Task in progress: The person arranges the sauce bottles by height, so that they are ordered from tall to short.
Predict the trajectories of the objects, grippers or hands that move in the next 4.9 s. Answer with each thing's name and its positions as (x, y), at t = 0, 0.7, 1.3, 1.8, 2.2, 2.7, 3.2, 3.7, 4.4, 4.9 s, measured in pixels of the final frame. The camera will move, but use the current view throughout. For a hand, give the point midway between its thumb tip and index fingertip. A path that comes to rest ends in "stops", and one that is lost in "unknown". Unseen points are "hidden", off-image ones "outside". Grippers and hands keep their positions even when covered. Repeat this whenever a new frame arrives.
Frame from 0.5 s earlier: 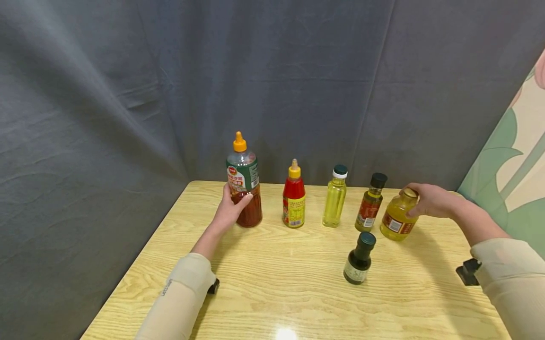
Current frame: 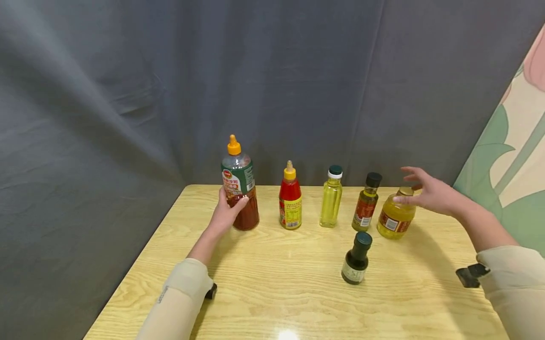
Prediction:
small dark bottle with dark green cap: (356, 260) (356, 260) (356, 260) (360, 260) (375, 258) (395, 255) (413, 249) (426, 241) (434, 229) (434, 223)
right hand: (405, 183) (371, 228) (361, 259) (366, 260) (381, 258) (401, 253) (419, 248) (432, 239) (439, 227) (437, 221)

